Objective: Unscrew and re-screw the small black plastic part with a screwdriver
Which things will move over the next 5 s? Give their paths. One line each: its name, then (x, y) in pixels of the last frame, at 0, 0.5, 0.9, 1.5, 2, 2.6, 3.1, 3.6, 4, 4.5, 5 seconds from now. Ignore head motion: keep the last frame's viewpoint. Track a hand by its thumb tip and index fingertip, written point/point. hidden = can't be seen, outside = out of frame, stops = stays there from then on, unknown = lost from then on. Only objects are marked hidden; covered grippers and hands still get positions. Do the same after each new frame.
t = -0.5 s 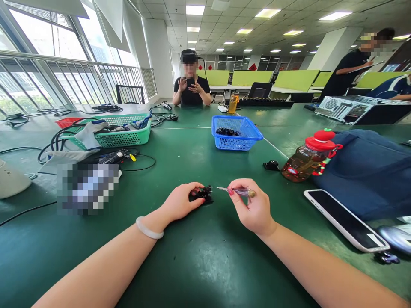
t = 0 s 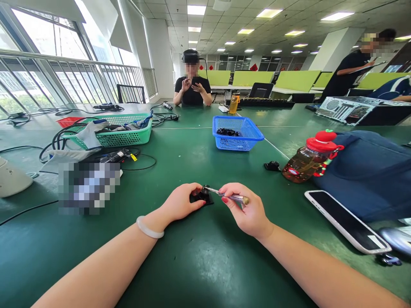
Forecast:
silver precision screwdriver: (229, 196) (224, 197) (228, 196) (229, 197) (229, 186) (221, 186) (217, 189) (220, 186) (222, 189) (224, 190) (219, 196)
right hand: (225, 197)/(225, 198) (221, 198)/(221, 198) (223, 198)/(224, 198) (224, 197)/(225, 197) (225, 188)/(229, 179) (214, 187)/(221, 183) (217, 192)/(212, 181) (220, 188)/(218, 175) (231, 185)/(220, 180) (232, 186)/(223, 182) (231, 195)/(212, 194)

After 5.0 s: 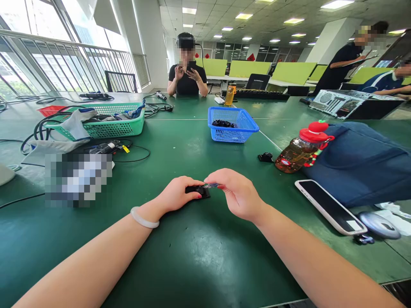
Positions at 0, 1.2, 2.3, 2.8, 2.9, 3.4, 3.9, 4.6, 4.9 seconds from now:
silver precision screwdriver: (214, 186) (214, 186) (213, 194) (214, 188) (214, 189) (204, 196) (216, 182) (217, 192) (217, 191)
right hand: (225, 185)/(206, 184) (223, 183)/(208, 178) (223, 189)/(204, 191) (223, 187)/(206, 184) (223, 187)/(205, 184) (211, 193)/(197, 193) (223, 180)/(212, 171) (224, 189)/(212, 184) (223, 188)/(211, 184)

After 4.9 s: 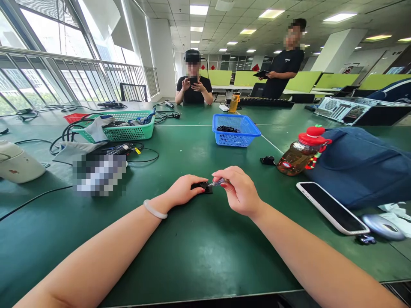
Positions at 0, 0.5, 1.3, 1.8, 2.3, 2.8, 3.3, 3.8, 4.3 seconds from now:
silver precision screwdriver: (218, 182) (218, 183) (218, 183) (219, 183) (219, 184) (218, 185) (210, 185) (205, 187) (212, 182)
left hand: (205, 189)/(210, 182) (205, 189)/(209, 183) (205, 189)/(209, 183) (205, 189)/(210, 183) (205, 189)/(210, 182) (205, 189)/(210, 182) (205, 188)/(210, 182) (200, 185)/(205, 177) (201, 186)/(200, 166)
right hand: (224, 181)/(213, 176) (224, 182)/(213, 178) (224, 183)/(212, 180) (222, 184)/(215, 183) (220, 184)/(218, 184) (218, 185)/(216, 185) (212, 191)/(212, 191) (200, 207)/(203, 207) (213, 186)/(213, 186)

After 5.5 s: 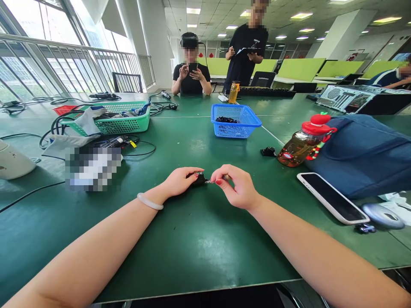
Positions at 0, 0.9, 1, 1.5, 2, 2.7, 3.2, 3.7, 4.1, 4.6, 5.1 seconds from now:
silver precision screwdriver: (220, 180) (208, 175) (216, 176) (206, 184) (220, 177) (223, 176) (222, 177) (221, 176) (222, 178) (223, 177) (222, 174)
right hand: (217, 178)/(217, 180) (212, 187)/(213, 189) (218, 179)/(217, 181) (208, 195)/(211, 195) (220, 176)/(220, 179) (224, 174)/(223, 176) (221, 179)/(221, 180) (223, 178)/(224, 180) (223, 178)/(223, 181) (224, 179)/(224, 180) (225, 175)/(224, 177)

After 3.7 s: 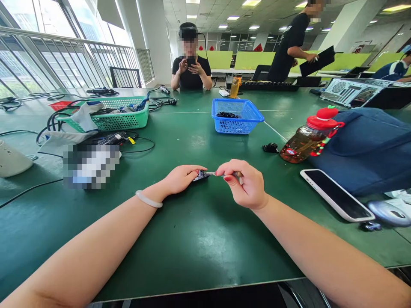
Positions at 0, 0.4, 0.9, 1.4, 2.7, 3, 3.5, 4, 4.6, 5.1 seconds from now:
small black plastic part: (200, 176) (200, 176) (200, 175) (196, 177) (196, 173) (198, 178) (194, 169) (179, 156) (176, 160) (193, 168)
silver precision screwdriver: (222, 174) (224, 175) (224, 174) (224, 171) (224, 168) (226, 163) (222, 164) (206, 164) stops
left hand: (197, 171)/(206, 171) (197, 171)/(206, 171) (197, 171)/(205, 172) (196, 171)/(201, 174) (201, 171)/(198, 170) (204, 188)/(203, 174) (197, 171)/(199, 165) (176, 157)/(183, 154) (174, 150)/(181, 155) (198, 176)/(198, 160)
right hand: (225, 176)/(225, 178) (224, 176)/(224, 178) (225, 177)/(226, 178) (226, 172)/(226, 174) (227, 170)/(227, 170) (229, 162)/(228, 162) (221, 165)/(218, 165) (212, 175)/(209, 177) (209, 180)/(206, 180) (209, 181)/(206, 181)

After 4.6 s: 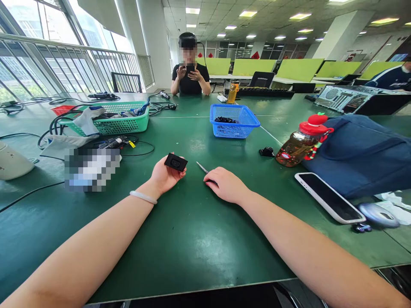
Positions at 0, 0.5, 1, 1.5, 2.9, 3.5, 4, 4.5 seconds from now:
small black plastic part: (176, 163) (192, 171) (187, 179) (180, 149) (186, 154) (190, 156) (189, 153) (183, 169)
left hand: (174, 154)/(180, 158) (197, 178)/(197, 163) (191, 181)/(198, 172) (180, 168)/(184, 162) (184, 167)/(198, 164) (189, 169)/(200, 165) (184, 167)/(197, 165) (188, 168)/(187, 159)

